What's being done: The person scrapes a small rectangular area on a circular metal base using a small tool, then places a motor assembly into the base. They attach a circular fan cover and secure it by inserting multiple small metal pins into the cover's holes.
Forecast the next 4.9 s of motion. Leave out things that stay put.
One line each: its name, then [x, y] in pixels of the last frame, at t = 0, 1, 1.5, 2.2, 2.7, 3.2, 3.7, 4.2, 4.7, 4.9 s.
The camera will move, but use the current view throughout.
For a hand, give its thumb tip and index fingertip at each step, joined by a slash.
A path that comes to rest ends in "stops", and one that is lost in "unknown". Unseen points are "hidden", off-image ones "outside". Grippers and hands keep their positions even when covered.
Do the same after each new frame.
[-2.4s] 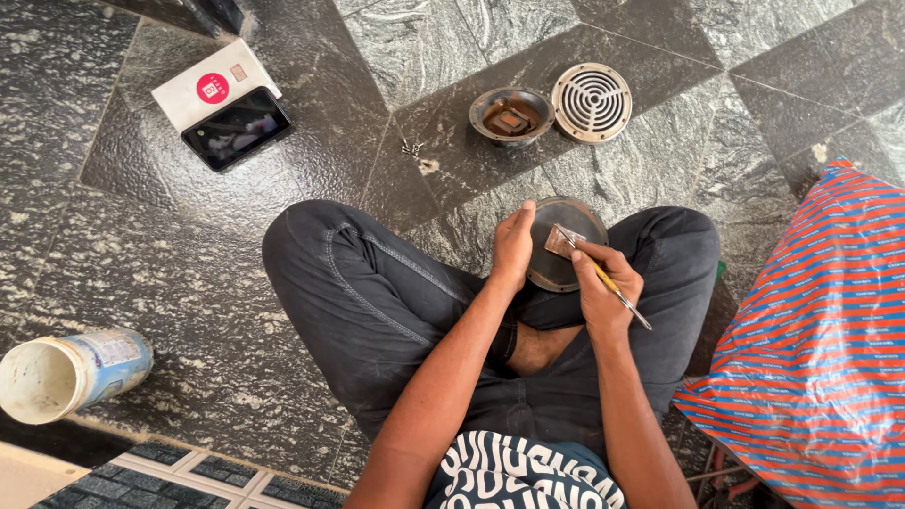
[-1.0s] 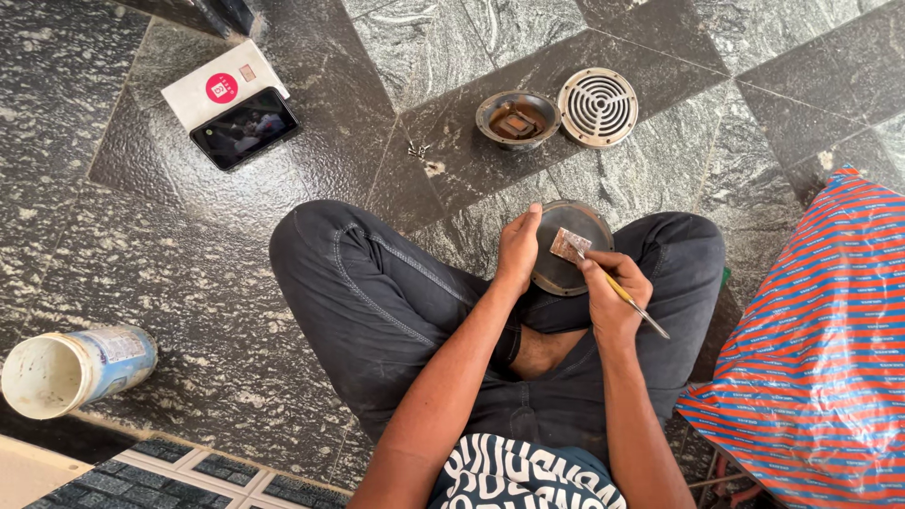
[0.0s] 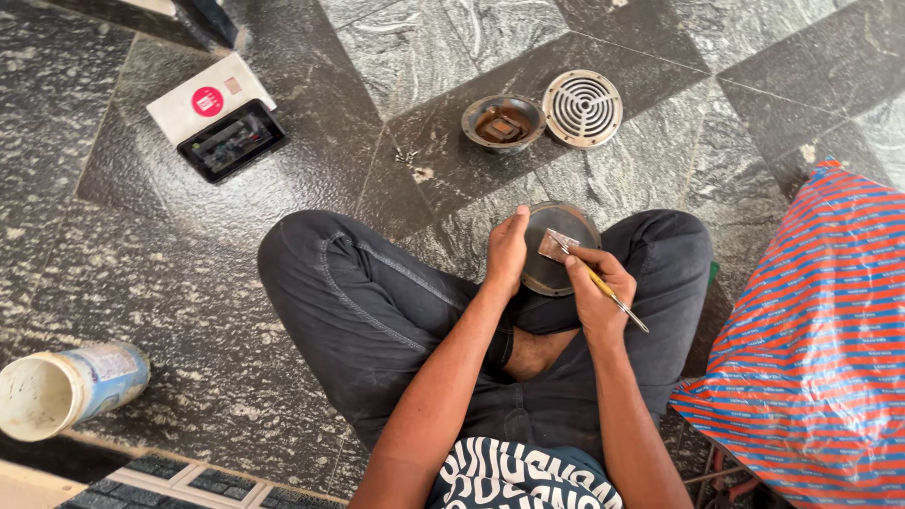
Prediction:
black metal disc with rectangular plate: [559, 249] [549, 251] [547, 250] [566, 269] [565, 267] [590, 253] [569, 262] stops
yellow-handled scraping tool: [601, 286] [595, 290] [602, 291] [619, 332] [625, 341] [657, 323] [623, 314] [627, 309] [632, 303] [633, 298]
left hand: [522, 203]/[541, 210] [512, 206]/[529, 211] [511, 206]/[527, 211] [533, 220]/[548, 229] [540, 217]/[548, 227] [573, 197]/[577, 213] [549, 208]/[553, 212] [551, 209]/[553, 234] [559, 209]/[560, 226] [561, 209]/[560, 222]
right hand: [574, 259]/[576, 252] [566, 264]/[566, 255] [573, 264]/[569, 258] [589, 295]/[594, 282] [598, 296]/[602, 291] [627, 284]/[629, 279] [593, 284]/[593, 276] [594, 281]/[595, 275] stops

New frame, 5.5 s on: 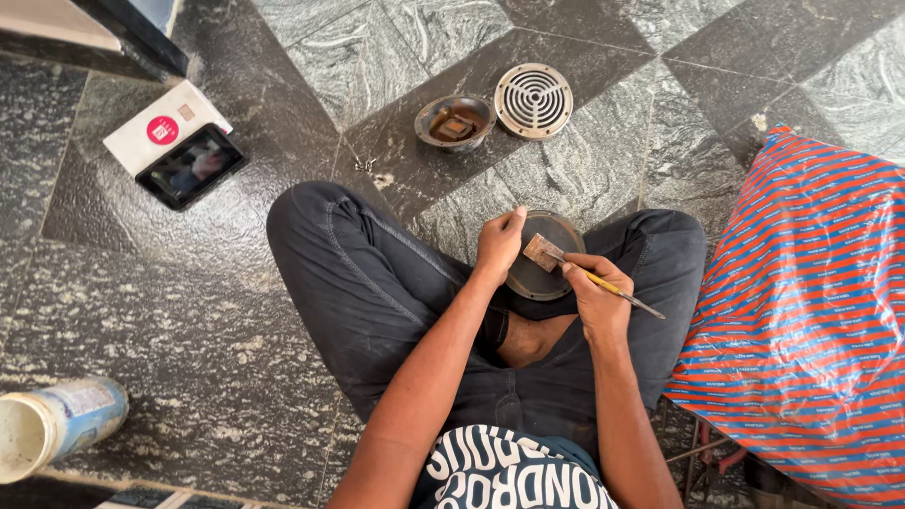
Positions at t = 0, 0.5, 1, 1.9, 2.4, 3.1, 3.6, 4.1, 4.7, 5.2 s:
black metal disc with rectangular plate: [543, 254] [540, 255] [541, 255] [548, 255] [545, 255] [545, 256] [546, 257] [546, 257] [545, 234] [524, 220]
yellow-handled scraping tool: [604, 284] [596, 280] [597, 279] [611, 281] [606, 277] [600, 279] [606, 283] [603, 291] [616, 277] [552, 342]
left hand: [526, 200]/[531, 215] [523, 203]/[529, 219] [526, 202]/[528, 223] [532, 205]/[532, 217] [533, 202]/[530, 212] [532, 203]/[529, 214] [532, 203]/[528, 213] [527, 204]/[528, 215] [500, 194]/[510, 196] [457, 195]/[508, 182]
right hand: [564, 265]/[567, 255] [560, 261]/[562, 252] [563, 258]/[564, 251] [575, 257]/[575, 250] [570, 255]/[571, 246] [568, 255]/[569, 246] [569, 258]/[570, 250] [575, 263]/[576, 259] [574, 246]/[581, 232] [521, 309]/[523, 289]

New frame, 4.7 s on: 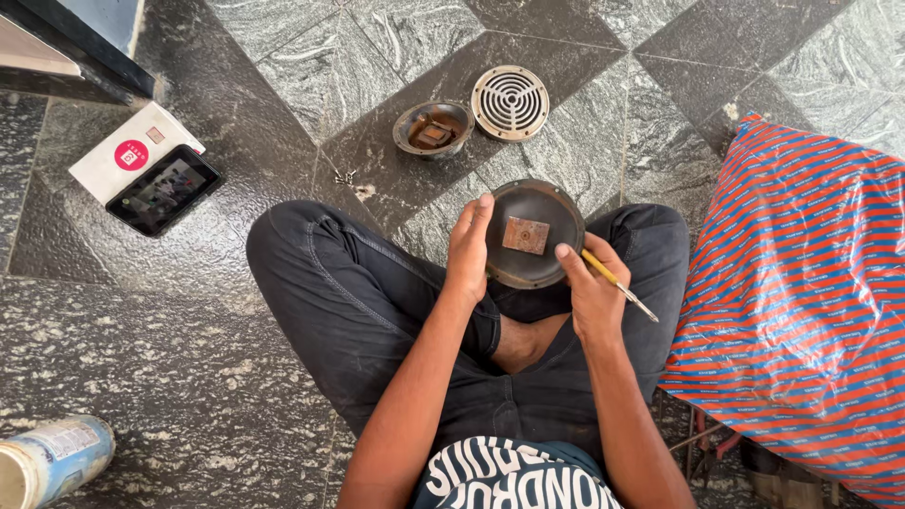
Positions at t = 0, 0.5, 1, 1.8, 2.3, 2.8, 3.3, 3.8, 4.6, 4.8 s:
black metal disc with rectangular plate: [532, 235] [510, 223] [502, 222] [507, 223] [485, 226] [492, 234] [509, 236] [596, 205] [649, 265] [665, 270]
yellow-handled scraping tool: [605, 273] [545, 344] [578, 340] [620, 270] [537, 171] [543, 177] [531, 186] stops
rusty metal bowl housing with coil: [433, 129] [433, 129] [433, 129] [433, 129] [433, 129] [433, 129] [433, 129] [438, 147] [514, 255] [506, 264]
left hand: [484, 198]/[494, 199] [442, 201]/[492, 186] [428, 201]/[485, 187] [443, 202]/[488, 193] [426, 212]/[456, 199] [438, 219]/[462, 211] [446, 208]/[472, 208] [443, 165]/[415, 145] [468, 226]/[490, 218] [458, 232]/[475, 224]
right hand: [562, 245]/[567, 230] [514, 313]/[514, 293] [553, 304]/[559, 298] [605, 249]/[595, 264] [531, 170]/[547, 178] [533, 187]/[543, 201] [546, 207]/[535, 203] [623, 212]/[614, 191] [667, 234]/[655, 209] [696, 257]/[622, 228]

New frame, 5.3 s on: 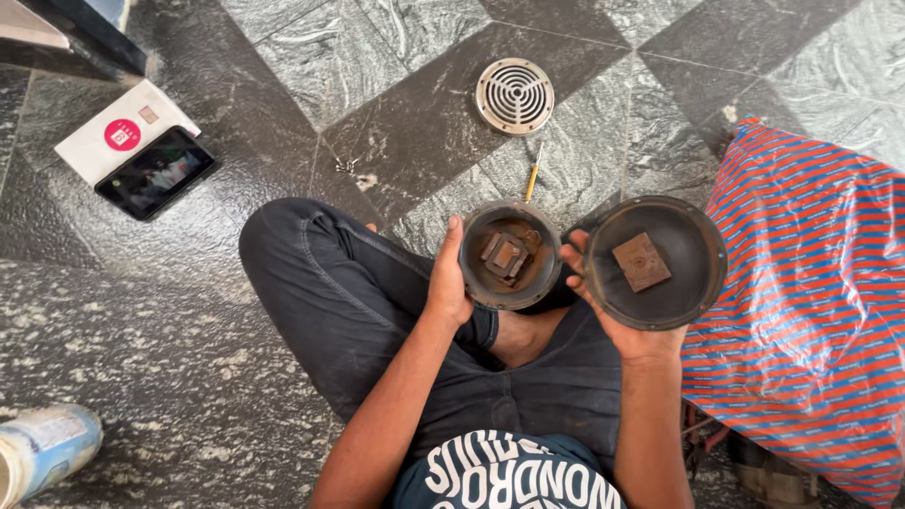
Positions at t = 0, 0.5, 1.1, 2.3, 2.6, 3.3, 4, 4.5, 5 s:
black metal disc with rectangular plate: [655, 263] [623, 260] [623, 260] [513, 267] [512, 268] [610, 343] [625, 342] stops
left hand: [451, 222]/[482, 220] [466, 227]/[495, 228] [485, 234]/[495, 227] [454, 222]/[504, 226] [452, 222]/[502, 227] [454, 225]/[479, 222] [477, 229]/[507, 230] [469, 224]/[500, 222] [470, 228]/[499, 226]
right hand: [681, 249]/[611, 227] [664, 244]/[603, 222] [661, 261]/[642, 240] [507, 294]/[509, 258] [506, 292]/[506, 259] [593, 353]/[610, 312] [527, 243]/[534, 232] [534, 254]/[533, 217] [529, 241]/[542, 233]

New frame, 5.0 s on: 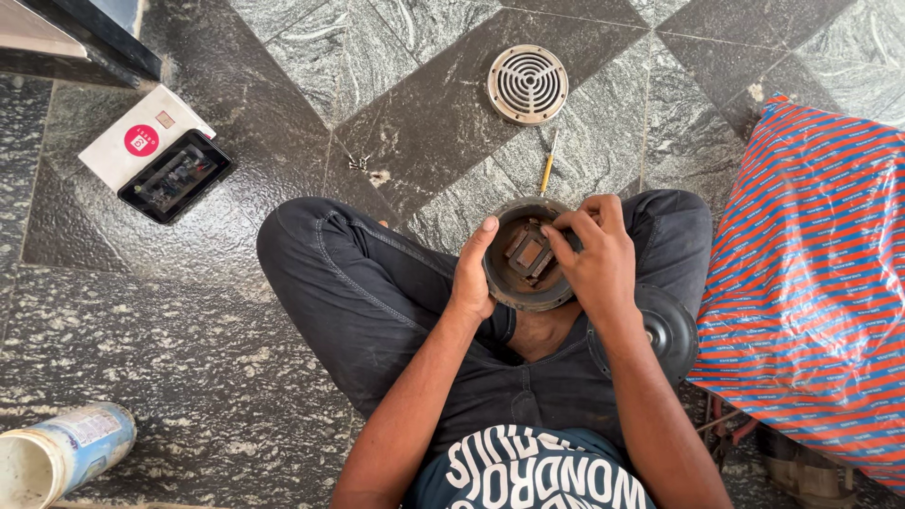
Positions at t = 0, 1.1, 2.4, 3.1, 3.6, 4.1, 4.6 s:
black metal disc with rectangular plate: [649, 334] [649, 334] [649, 334] [649, 334] [649, 334] [637, 336] [672, 310]
left hand: [485, 221]/[514, 218] [490, 221]/[519, 217] [466, 222]/[496, 220] [480, 225]/[509, 220] [484, 226]/[514, 221] [461, 221]/[491, 216] [453, 219]/[492, 215]
right hand: [545, 233]/[559, 224] [553, 222]/[565, 202] outside [535, 232]/[551, 202] [538, 230]/[549, 205] [639, 329]/[668, 295] [664, 323]/[698, 295]

